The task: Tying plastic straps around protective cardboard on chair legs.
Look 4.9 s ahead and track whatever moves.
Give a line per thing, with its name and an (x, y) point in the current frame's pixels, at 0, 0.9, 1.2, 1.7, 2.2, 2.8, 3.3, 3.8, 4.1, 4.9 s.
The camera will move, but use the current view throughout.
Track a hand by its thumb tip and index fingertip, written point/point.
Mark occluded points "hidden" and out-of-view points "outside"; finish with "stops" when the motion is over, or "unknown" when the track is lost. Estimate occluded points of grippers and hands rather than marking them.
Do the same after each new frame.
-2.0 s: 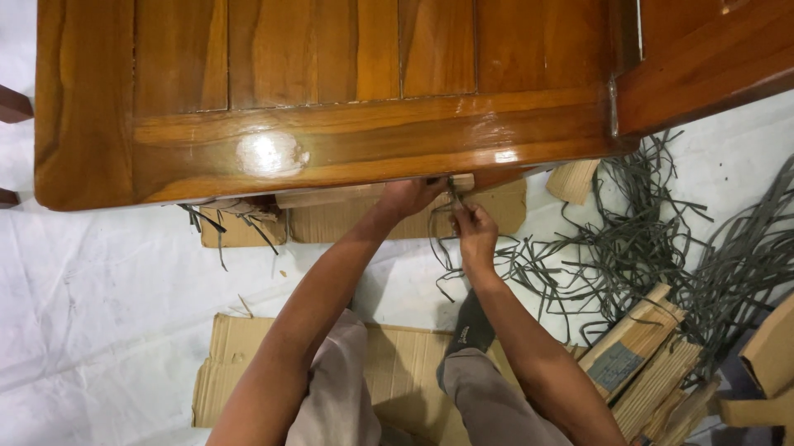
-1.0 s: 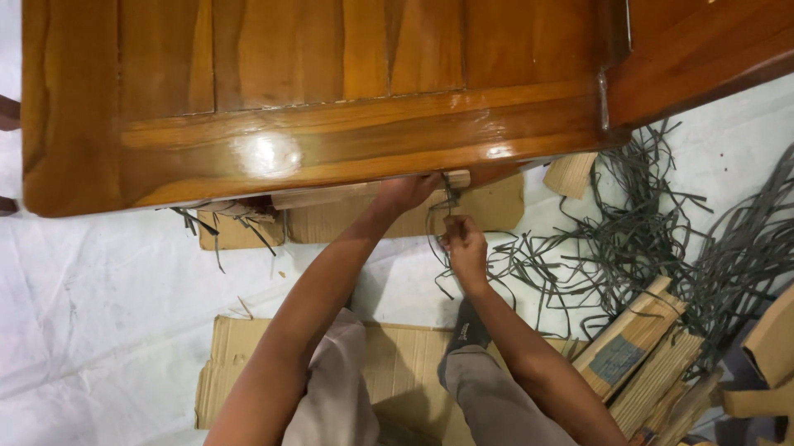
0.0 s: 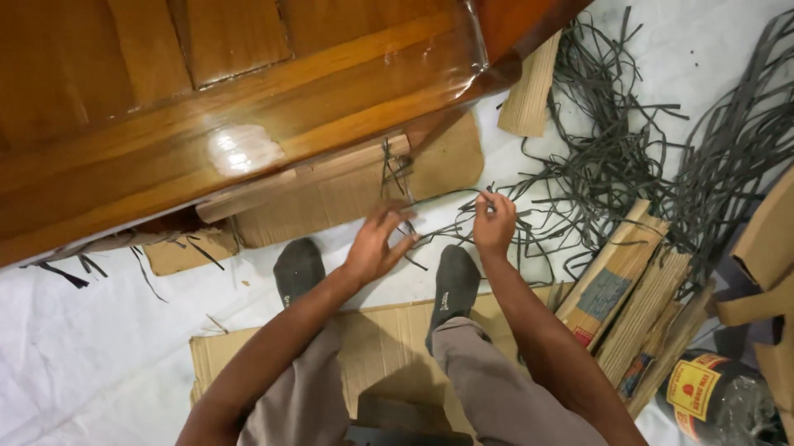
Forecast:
dark plastic strap: (422, 238) (423, 241) (404, 240) (388, 227) (398, 255) (387, 219) (381, 219) (372, 189) (368, 171) (368, 170)
left hand: (416, 238)/(413, 214) (406, 237)/(405, 221) (407, 239)/(402, 221) (379, 215)/(387, 221) (334, 192)/(327, 181) (359, 170)/(356, 155) (363, 167)/(361, 155) (355, 168)/(350, 159) (350, 165)/(344, 152) (351, 163)/(346, 150)
right hand: (482, 198)/(486, 194) (483, 195)/(484, 181) (414, 227)/(404, 219) (401, 224)/(395, 220) (392, 255)/(398, 263) (375, 189)/(370, 180) (372, 185)/(370, 181) (367, 197)/(365, 203) (369, 151)/(371, 142) (377, 177)/(379, 194)

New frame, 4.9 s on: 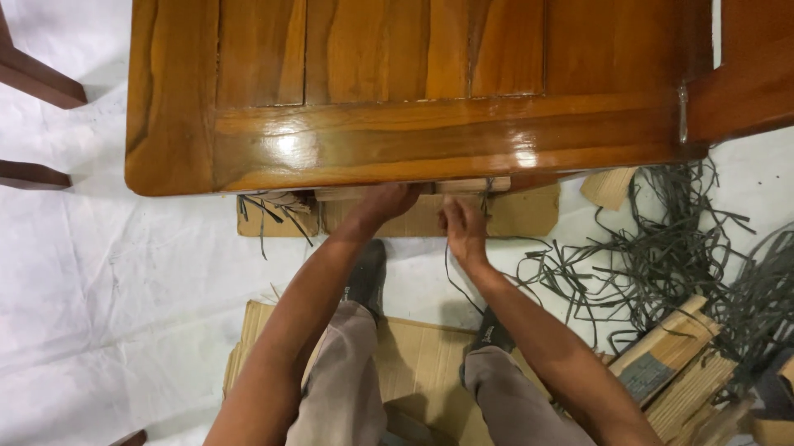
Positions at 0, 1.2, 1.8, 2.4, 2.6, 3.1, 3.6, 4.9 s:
dark plastic strap: (434, 188) (435, 200) (434, 201) (435, 204) (433, 204) (432, 206) (432, 194) (432, 194)
left hand: (425, 178)/(423, 165) (428, 188)/(425, 175) stops
right hand: (445, 198)/(440, 213) (432, 205)/(431, 208) (431, 211)/(427, 207) (439, 218)/(442, 213) (437, 219)/(439, 218) (444, 232)/(441, 230) (431, 209)/(431, 203) (438, 188)/(444, 187)

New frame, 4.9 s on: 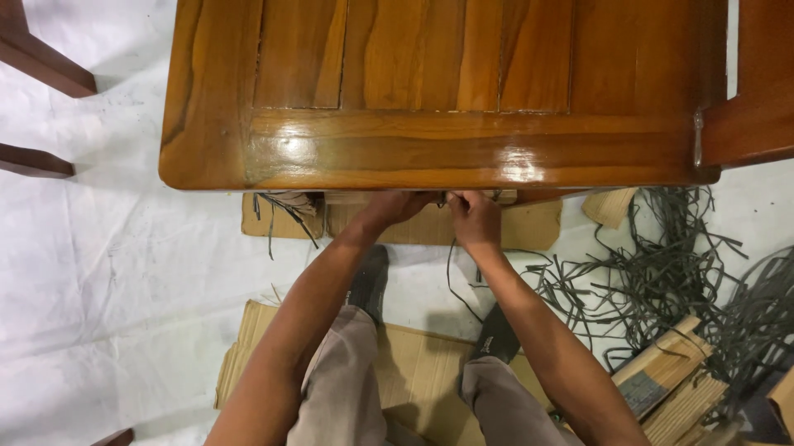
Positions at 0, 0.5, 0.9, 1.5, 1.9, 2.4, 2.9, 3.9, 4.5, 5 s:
left hand: (441, 195)/(439, 184) (440, 198)/(440, 188) (444, 194)/(443, 184) (432, 187)/(433, 175) (427, 185)/(428, 171) (426, 184)/(428, 169) (440, 197)/(439, 181) (431, 187)/(434, 174) (440, 194)/(438, 182) (440, 192)/(437, 181)
right hand: (448, 194)/(454, 193) (445, 197)/(448, 197) (451, 196)/(448, 201) (452, 199)/(452, 200) (450, 209)/(452, 206) (450, 211)/(449, 210) (453, 197)/(450, 197) (442, 195)/(448, 195) (445, 194)/(449, 195) (449, 192)/(454, 191)

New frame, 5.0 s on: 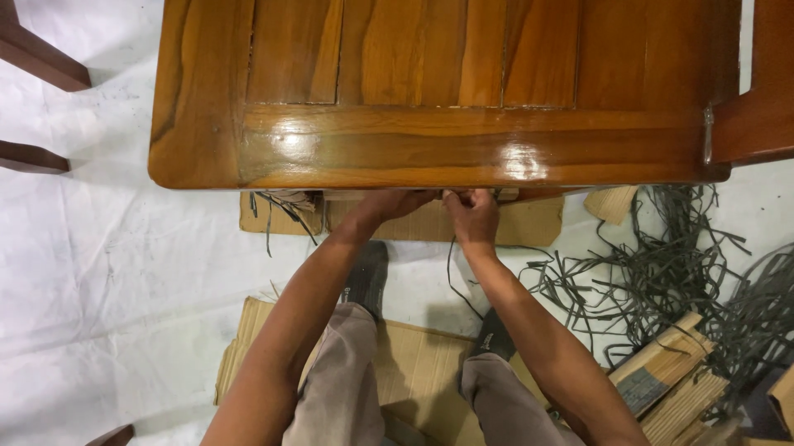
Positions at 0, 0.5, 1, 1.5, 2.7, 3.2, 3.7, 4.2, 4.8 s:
dark plastic strap: (449, 282) (449, 282) (449, 282) (449, 282) (449, 282) (449, 282) (449, 282) (449, 282) (450, 263)
left hand: (439, 191)/(437, 180) (439, 192)/(436, 182) (437, 194)/(436, 183) (439, 190)/(435, 178) (432, 188)/(428, 179) (430, 183)/(426, 179) (432, 187)/(429, 171) (434, 221)/(438, 215) (444, 266)/(447, 247)
right hand: (448, 191)/(453, 190) (445, 192)/(449, 191) (443, 194)/(447, 188) (444, 196)/(443, 197) (441, 201)/(448, 201) (442, 208)/(448, 206) (445, 237)/(448, 234) (472, 254)/(472, 252) (447, 273)/(442, 258)

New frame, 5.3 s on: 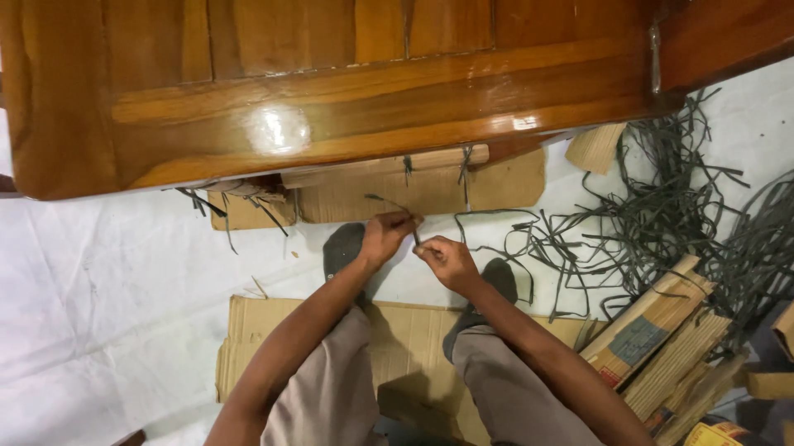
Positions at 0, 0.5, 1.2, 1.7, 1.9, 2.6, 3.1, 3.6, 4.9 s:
dark plastic strap: (413, 229) (410, 241) (419, 251) (395, 211) (398, 209) (402, 211) (402, 209) (385, 186) (378, 167)
left hand: (414, 223)/(416, 221) (404, 226)/(403, 226) (342, 179)/(338, 175) (377, 153)/(373, 141) (385, 151)/(381, 137) (386, 152)/(381, 130) (361, 172)/(354, 143) (380, 159)/(372, 129) (380, 155)/(379, 143)
right hand: (419, 252)/(422, 252) (408, 240)/(414, 237) (415, 229)/(416, 235) (400, 185)/(393, 180) (404, 181)/(396, 175) (396, 180)/(391, 183) (403, 193)/(396, 195) (399, 194)/(402, 202) (402, 189)/(396, 185)

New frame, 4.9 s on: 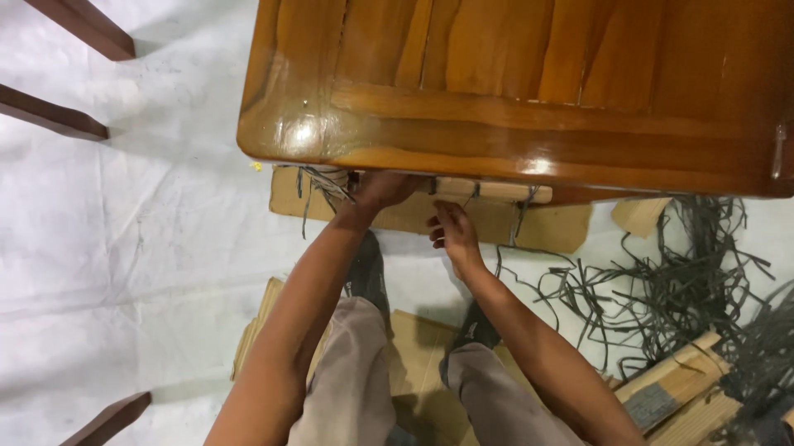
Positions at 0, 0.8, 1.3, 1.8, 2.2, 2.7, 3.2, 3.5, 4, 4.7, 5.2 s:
left hand: (427, 172)/(428, 160) (432, 169)/(434, 154) (432, 172)/(428, 155) (435, 179)/(434, 158) (436, 183)/(433, 161) (438, 187)/(434, 161) (435, 187)/(434, 167) (434, 182)/(432, 163) (435, 182)/(432, 162) (435, 189)/(433, 166) (436, 194)/(437, 167)
right hand: (441, 209)/(435, 204) (435, 193)/(431, 211) (435, 213)/(432, 215) (439, 205)/(444, 200) (437, 209)/(429, 199) (440, 206)/(435, 194) (444, 194)/(440, 183) (441, 183)/(449, 177) (439, 182)/(445, 175) (440, 185)/(438, 180) (437, 184)/(433, 178)

